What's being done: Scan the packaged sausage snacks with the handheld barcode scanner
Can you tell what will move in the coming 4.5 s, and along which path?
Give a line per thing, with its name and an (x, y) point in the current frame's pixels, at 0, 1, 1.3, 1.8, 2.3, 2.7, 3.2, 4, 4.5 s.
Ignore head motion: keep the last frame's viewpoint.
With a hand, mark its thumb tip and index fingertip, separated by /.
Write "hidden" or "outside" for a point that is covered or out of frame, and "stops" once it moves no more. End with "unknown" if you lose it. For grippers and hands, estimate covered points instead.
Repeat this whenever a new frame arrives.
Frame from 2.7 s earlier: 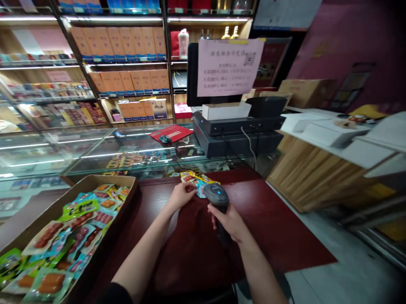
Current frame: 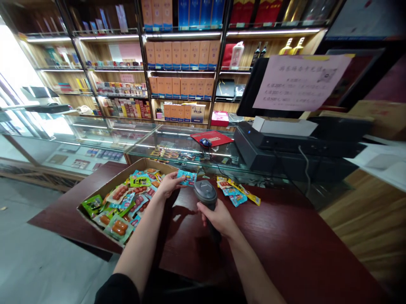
handheld barcode scanner: (206, 193) (169, 197) (178, 195) (243, 203) (302, 224) (302, 223) (250, 205) (215, 197) (218, 198)
long yellow sausage stick pack: (246, 193) (246, 193) (246, 193) (246, 193) (246, 193) (249, 196) (212, 184) (186, 181) (189, 181)
left hand: (188, 177)/(186, 175) (124, 174)/(123, 173) (140, 170)/(139, 169) (220, 182)/(215, 180) (250, 189)/(248, 187) (249, 194)/(245, 192) (220, 185)/(215, 183) (192, 181)/(189, 179) (193, 182)/(192, 180)
right hand: (196, 203)/(201, 207) (159, 208)/(167, 212) (169, 208)/(176, 211) (232, 211)/(236, 218) (288, 225)/(288, 236) (289, 225)/(287, 234) (240, 212)/(243, 217) (204, 206)/(209, 213) (208, 207)/(212, 212)

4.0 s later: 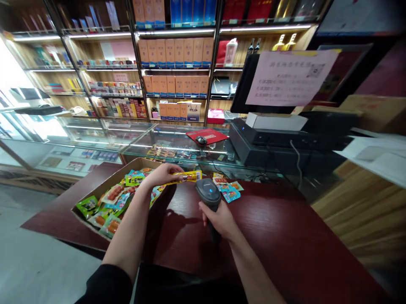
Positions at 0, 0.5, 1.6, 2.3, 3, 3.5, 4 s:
handheld barcode scanner: (209, 193) (212, 194) (182, 192) (271, 206) (261, 207) (237, 198) (211, 192)
long yellow sausage stick pack: (181, 178) (183, 178) hidden (124, 188) stops
yellow snack packet: (218, 180) (218, 180) (218, 180) (219, 184) (221, 189) (206, 175) (190, 170)
left hand: (186, 179)/(184, 176) (187, 179)/(186, 177) (150, 174)/(150, 171) (226, 184)/(226, 181) (222, 192)/(226, 190) (208, 176)/(205, 175) (192, 171)/(188, 167)
right hand: (198, 202)/(203, 208) (201, 203)/(206, 208) (172, 202)/(178, 207) (258, 210)/(258, 219) (251, 212)/(253, 219) (228, 206)/(231, 210) (201, 202)/(207, 205)

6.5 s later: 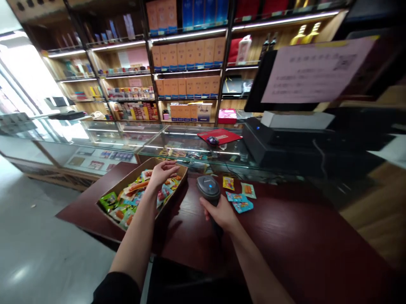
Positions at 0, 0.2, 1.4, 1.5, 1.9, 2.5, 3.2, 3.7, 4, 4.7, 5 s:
handheld barcode scanner: (209, 188) (242, 194) (278, 210) (271, 209) (228, 210) (227, 206) (219, 196) (188, 184) (213, 187) (312, 222) (319, 225)
blue snack packet: (236, 198) (234, 199) (226, 205) (222, 201) (204, 188) (205, 184) (181, 174) hidden hidden hidden hidden
left hand: (180, 167)/(176, 164) (216, 178)/(209, 174) (231, 199)/(227, 195) (226, 195)/(219, 192) (204, 187)/(200, 185) (204, 185)/(201, 182) (179, 174)/(175, 172) (141, 167)/(139, 165) (176, 170)/(172, 168) (249, 203)/(253, 198) (245, 209)/(255, 205)
right hand: (199, 198)/(204, 202) (231, 201)/(234, 208) (266, 215)/(267, 223) (259, 215)/(261, 223) (220, 220)/(225, 225) (216, 217)/(221, 221) (207, 206)/(213, 210) (178, 195)/(185, 199) (203, 196)/(207, 200) (294, 225)/(292, 235) (301, 228)/(300, 239)

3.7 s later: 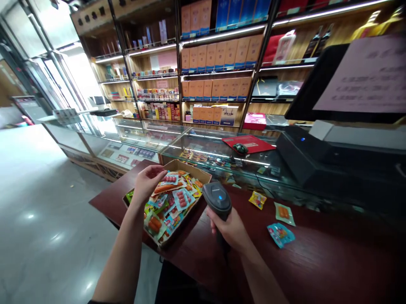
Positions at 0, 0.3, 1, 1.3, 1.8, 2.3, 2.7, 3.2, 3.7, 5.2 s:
handheld barcode scanner: (217, 198) (247, 208) (405, 289) outside (333, 257) (274, 225) (272, 222) (274, 223) (236, 207) (371, 266)
blue snack packet: (280, 235) (280, 235) (280, 235) (285, 239) (255, 222) (241, 195) (242, 194) (243, 195) (188, 173) hidden
left hand: (168, 172)/(165, 169) (204, 180)/(198, 176) (287, 231)/(292, 226) (280, 238)/(294, 235) (260, 222)/(254, 219) (242, 195)/(235, 188) (242, 194)/(235, 188) (242, 194)/(235, 187) (188, 174)/(183, 168) (263, 199)/(253, 191)
right hand: (205, 209)/(211, 215) (234, 216)/(238, 221) (371, 286)/(364, 298) (384, 294)/outside (315, 262)/(316, 272) (262, 234)/(265, 242) (260, 231)/(263, 238) (262, 232)/(265, 238) (225, 217)/(231, 226) (347, 265)/(344, 278)

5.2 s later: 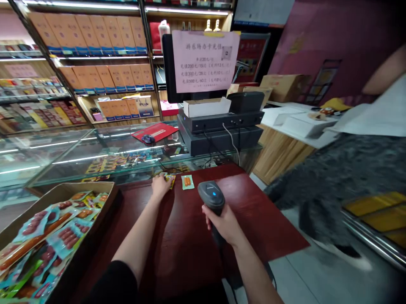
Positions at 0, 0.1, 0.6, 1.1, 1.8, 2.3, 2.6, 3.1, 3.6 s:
handheld barcode scanner: (212, 196) (210, 197) (180, 222) (165, 244) (141, 241) (72, 267) (137, 235) (210, 212) (216, 215)
yellow snack packet: (170, 180) (169, 180) (154, 207) (141, 225) (92, 236) hidden hidden hidden hidden
left hand: (172, 178)/(165, 174) (172, 180)/(167, 177) (159, 209)/(156, 193) (143, 231)/(135, 221) (92, 240)/(84, 230) outside (108, 228)/(108, 220) (190, 193)/(187, 181) (184, 193)/(186, 190)
right hand: (201, 205)/(205, 212) (201, 207)/(204, 213) (172, 238)/(179, 240) (157, 264)/(163, 265) (127, 270)/(141, 263) outside/(75, 285) (123, 263)/(138, 257) (201, 224)/(206, 229) (209, 226)/(213, 233)

